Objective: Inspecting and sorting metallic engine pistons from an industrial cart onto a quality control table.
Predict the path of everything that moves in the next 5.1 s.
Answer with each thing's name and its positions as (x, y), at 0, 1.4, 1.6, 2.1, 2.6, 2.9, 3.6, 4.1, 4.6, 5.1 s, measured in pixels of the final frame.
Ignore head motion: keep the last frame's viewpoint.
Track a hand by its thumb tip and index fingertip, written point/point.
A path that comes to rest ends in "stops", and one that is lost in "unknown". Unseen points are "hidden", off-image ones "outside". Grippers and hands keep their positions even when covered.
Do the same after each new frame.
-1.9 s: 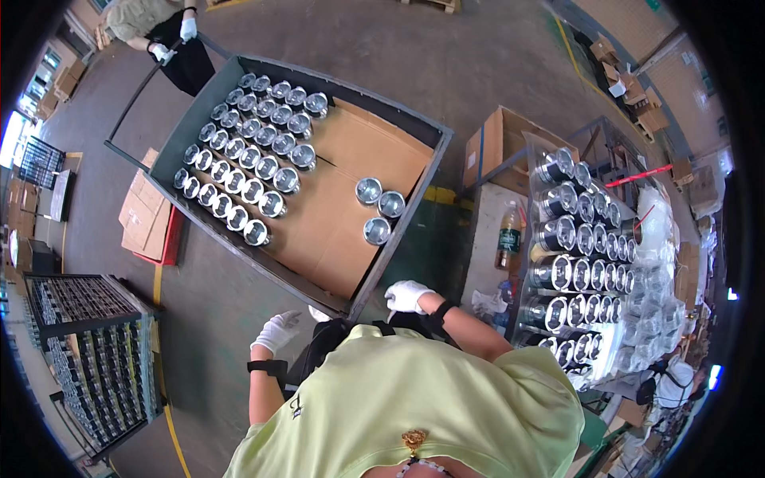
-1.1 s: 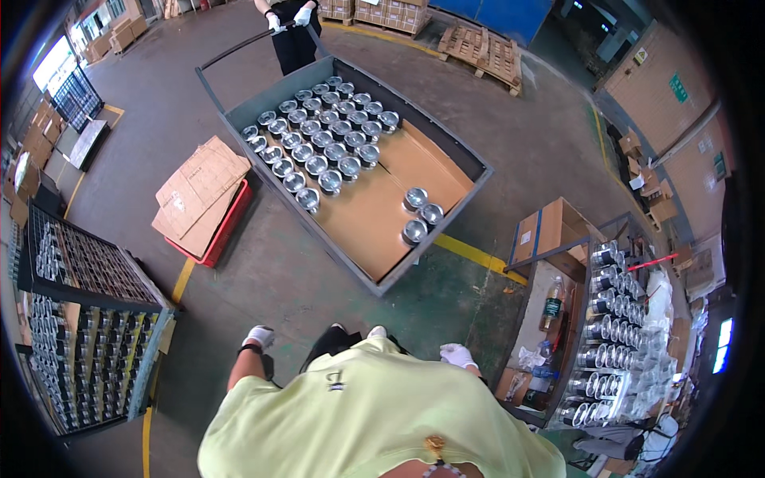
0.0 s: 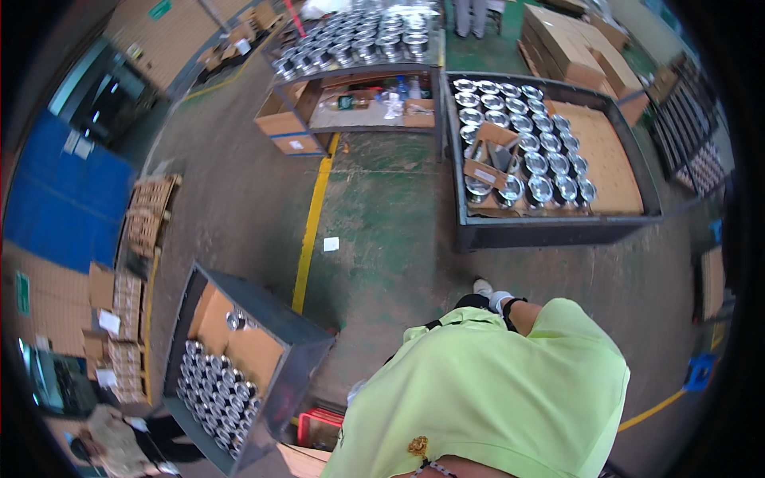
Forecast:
right hand: (487, 307)/(489, 304) (484, 280)/(482, 281) (487, 288)/(486, 288) (497, 304)/(498, 303) (494, 295)/(493, 295) (496, 297)/(497, 296) (490, 297)/(491, 296) (493, 296)/(495, 294) (477, 297)/(480, 295) (437, 281)/(437, 279)

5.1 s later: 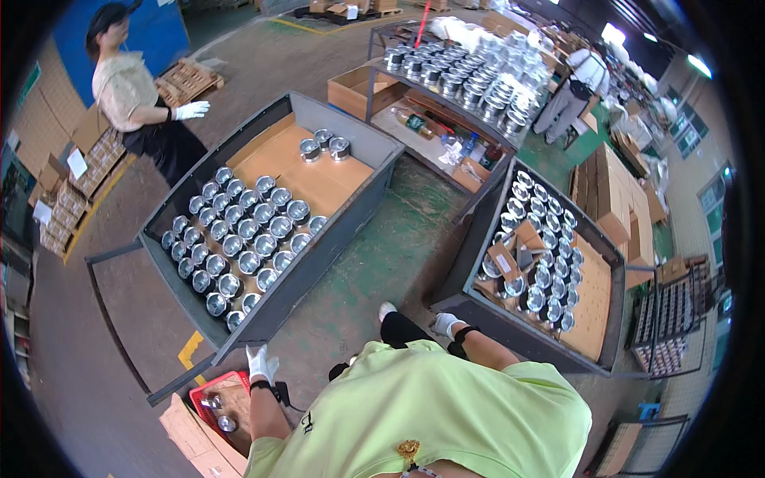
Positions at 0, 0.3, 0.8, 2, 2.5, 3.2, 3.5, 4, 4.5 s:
silver piston with dark skirt: (317, 225) (317, 225) (317, 225) (327, 156) (386, 140) (416, 111) (417, 84) (414, 79) (439, 81)
left hand: (263, 350)/(247, 349) (269, 292)/(263, 307) (273, 309)/(273, 313) (305, 217)/(298, 204) (374, 172)/(359, 141) (387, 93)/(389, 101) (400, 101)/(418, 112) (396, 88)/(416, 92) (422, 92)/(418, 84)
right hand: (430, 328)/(428, 326) (393, 253)/(392, 248) (332, 200)/(331, 200) (338, 128)/(326, 139) (396, 126)/(385, 124) (431, 102)/(425, 96) (432, 84)/(425, 77) (435, 91)/(437, 75) (462, 88)/(457, 85)

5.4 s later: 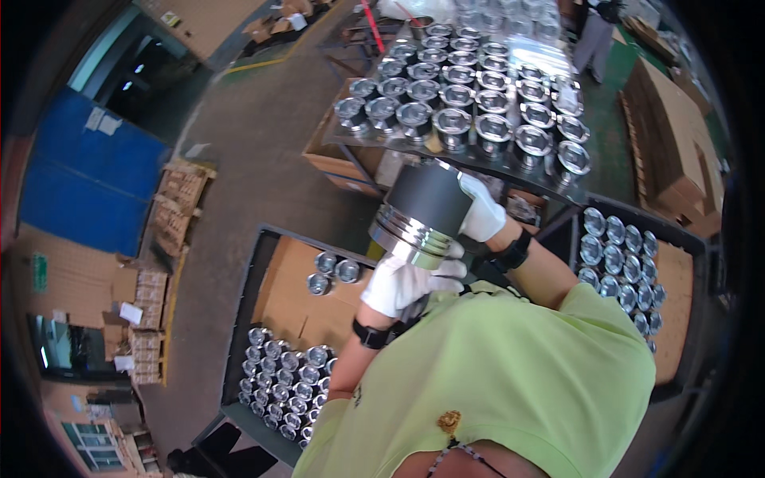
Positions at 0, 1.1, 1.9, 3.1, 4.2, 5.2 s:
silver piston with dark skirt: (422, 214) (350, 250) (359, 209) (339, 29) (365, 71) (365, 71)
left hand: (403, 248)/(443, 228) (324, 243)/(349, 208) (321, 211)/(356, 197) (326, 255)/(330, 249) (315, 237)/(321, 236) (321, 253)/(325, 251)
right hand: (440, 185)/(422, 183) (411, 263)/(366, 200) (364, 245)/(369, 225) (338, 26)/(342, 28) (381, 63)/(384, 63) (401, 71)/(403, 72)

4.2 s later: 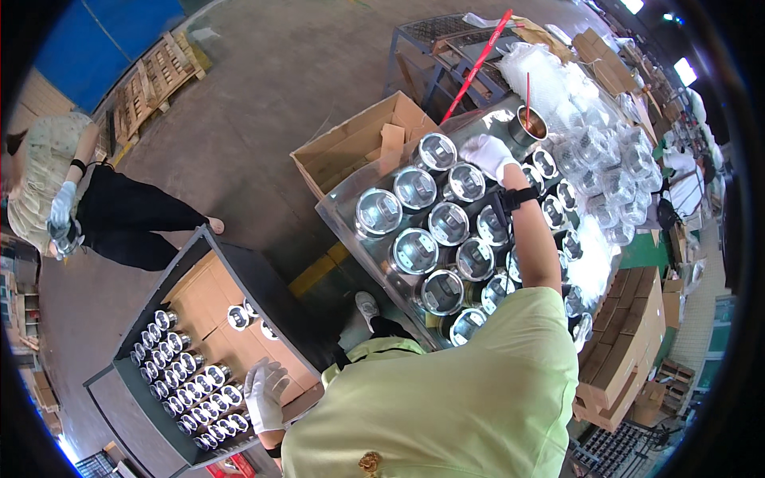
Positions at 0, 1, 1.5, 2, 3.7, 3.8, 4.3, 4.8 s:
silver piston with dark skirt: (270, 330) (270, 330) (270, 330) (270, 330) (253, 411) (256, 412) (270, 419) (301, 452)
left hand: (259, 371)/(264, 361) (260, 385)/(263, 375) (267, 375)/(272, 366) (270, 390)/(274, 379) (242, 451)/(227, 435) (244, 453)/(226, 437) outside/(237, 458) outside/(318, 460)
right hand: (461, 155)/(463, 152) (471, 172)/(471, 169) (481, 162)/(485, 164) (482, 165)/(483, 163) (220, 398)/(216, 403) (220, 406)/(216, 412) (247, 430)/(243, 444) outside

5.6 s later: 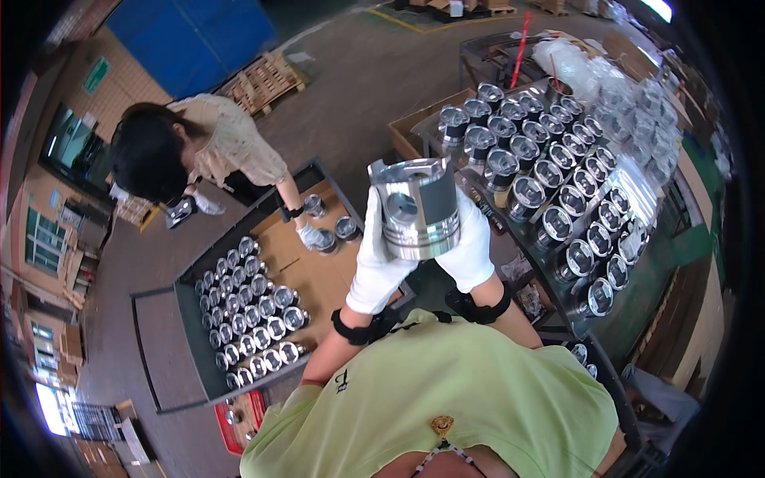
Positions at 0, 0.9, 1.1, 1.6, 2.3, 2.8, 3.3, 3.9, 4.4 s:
silver piston with dark skirt: (416, 208) (435, 226) (428, 216) (447, 205) (350, 234) (327, 209) (501, 57) (546, 73) (542, 105)
left hand: (410, 243)/(387, 187) (385, 211)/(421, 181) (407, 205)/(398, 177) (361, 206)/(373, 211) (314, 203)/(337, 196) (315, 195)/(338, 183) (370, 150)/(371, 169) (352, 165)/(358, 171) (357, 155)/(364, 159)
right hand: (423, 224)/(444, 182) (423, 245)/(400, 253) (433, 246)/(438, 221) (446, 229)/(429, 221) (390, 201)/(367, 175) (329, 255)/(317, 227) (515, 47)/(515, 41) (546, 76)/(540, 68) (541, 110)/(536, 102)

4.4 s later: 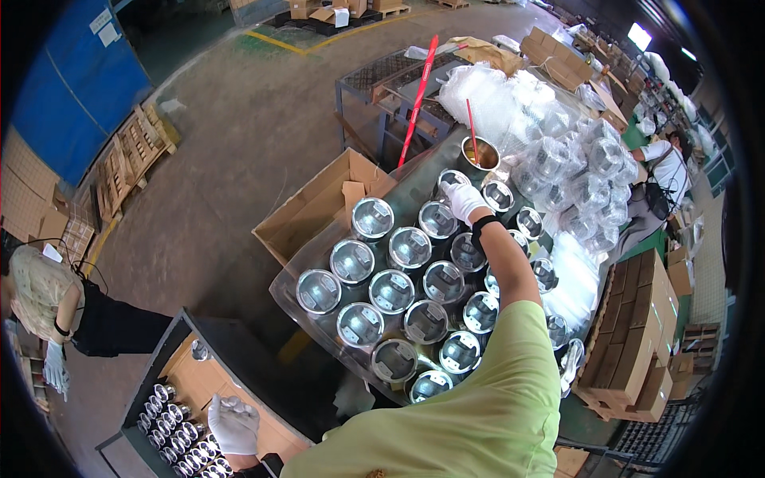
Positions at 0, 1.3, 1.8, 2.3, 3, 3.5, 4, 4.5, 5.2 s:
silver piston with dark skirt: (234, 460) (234, 460) (234, 460) (234, 460) (234, 458) (254, 441) outside outside outside
left hand: (214, 397)/(224, 405) (220, 407)/(230, 413) (219, 432)/(226, 442) (226, 470)/(233, 476) outside outside (255, 477)/(257, 477) outside outside
right hand: (451, 196)/(443, 183) (484, 214)/(482, 205) (482, 210)/(484, 194) (345, 395)/(333, 370) (241, 454)/(243, 454) (251, 427)/(258, 430) (238, 459)/(234, 461) outside outside

